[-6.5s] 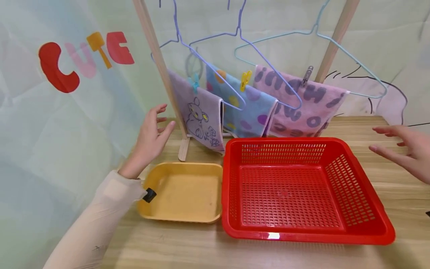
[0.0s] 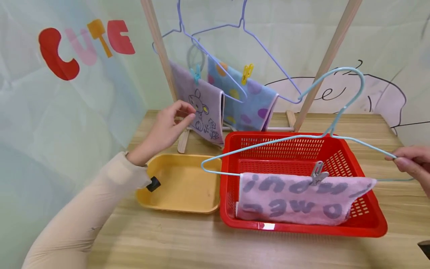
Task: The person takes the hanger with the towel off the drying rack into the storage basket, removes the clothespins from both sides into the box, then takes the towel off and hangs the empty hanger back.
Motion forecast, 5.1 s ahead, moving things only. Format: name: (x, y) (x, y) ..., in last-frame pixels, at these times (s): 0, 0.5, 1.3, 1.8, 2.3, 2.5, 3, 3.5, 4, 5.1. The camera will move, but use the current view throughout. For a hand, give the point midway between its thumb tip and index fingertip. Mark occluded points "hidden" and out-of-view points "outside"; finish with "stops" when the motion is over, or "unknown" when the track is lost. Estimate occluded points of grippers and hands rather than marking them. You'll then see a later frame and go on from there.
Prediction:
light teal wire hanger: hidden (307, 143) (293, 150) (294, 148) (293, 144) (293, 142) (290, 141) stops
gray clothespin: hidden (302, 176) (304, 196) (305, 194) (306, 184) (305, 182) (304, 177) stops

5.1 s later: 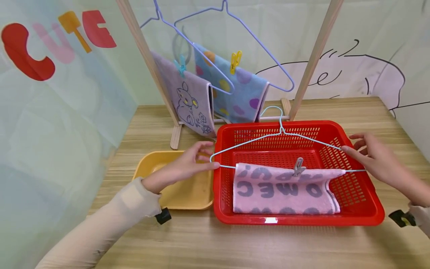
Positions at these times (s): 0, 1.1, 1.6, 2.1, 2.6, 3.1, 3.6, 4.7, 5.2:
gray clothespin: (298, 167) (298, 167) (299, 161) (296, 162) (293, 163) (287, 155) (261, 150) (196, 151) (188, 157)
left hand: (208, 154) (278, 158) (294, 162) (293, 162) (290, 159) (281, 152) (253, 148) (192, 150) (184, 154)

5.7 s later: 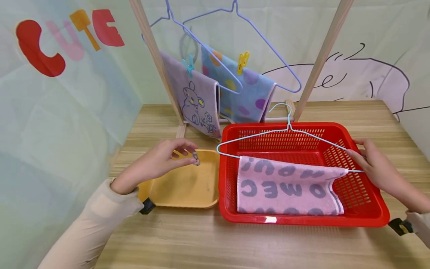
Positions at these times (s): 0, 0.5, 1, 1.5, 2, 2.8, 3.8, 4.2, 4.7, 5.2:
light teal wire hanger: (289, 129) (289, 129) (289, 129) (289, 129) (288, 129) (288, 129) (293, 122) stops
pink towel with gray letters: (290, 188) (290, 188) (290, 188) (290, 188) (290, 188) (289, 190) (289, 190) (290, 190) (294, 184) (302, 175)
gray clothespin: (196, 158) (213, 173) stops
left hand: (189, 155) (195, 153) (213, 151) (239, 153) (265, 157) (281, 167) (278, 165) (280, 163) (282, 157) (286, 151)

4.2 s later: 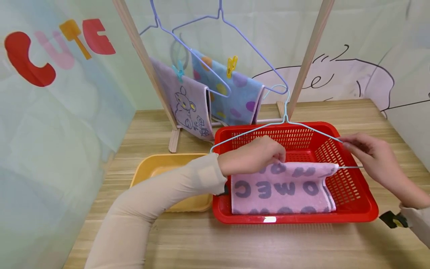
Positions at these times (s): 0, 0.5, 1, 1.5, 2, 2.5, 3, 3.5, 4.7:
light teal wire hanger: (286, 123) (285, 123) (286, 123) (288, 121) (289, 120) (296, 120) (294, 118) (294, 117) (301, 109)
pink towel with gray letters: (283, 189) (285, 184) (292, 173) (297, 169) (291, 169) (288, 166) (282, 173) (277, 178) (262, 178)
left hand: (272, 163) (273, 157) (276, 151) (278, 140) (279, 130) (280, 127) (275, 127) (268, 137) (251, 145)
right hand: (331, 144) (330, 143) (331, 141) (333, 140) (333, 139) (336, 137) (336, 137) (340, 135) (344, 133)

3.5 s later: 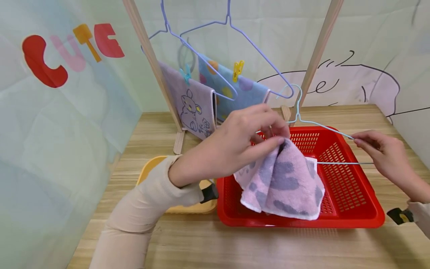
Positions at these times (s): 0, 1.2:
light teal wire hanger: (298, 120) (306, 113)
pink towel with gray letters: (282, 180) (267, 180)
left hand: (274, 140) (256, 148)

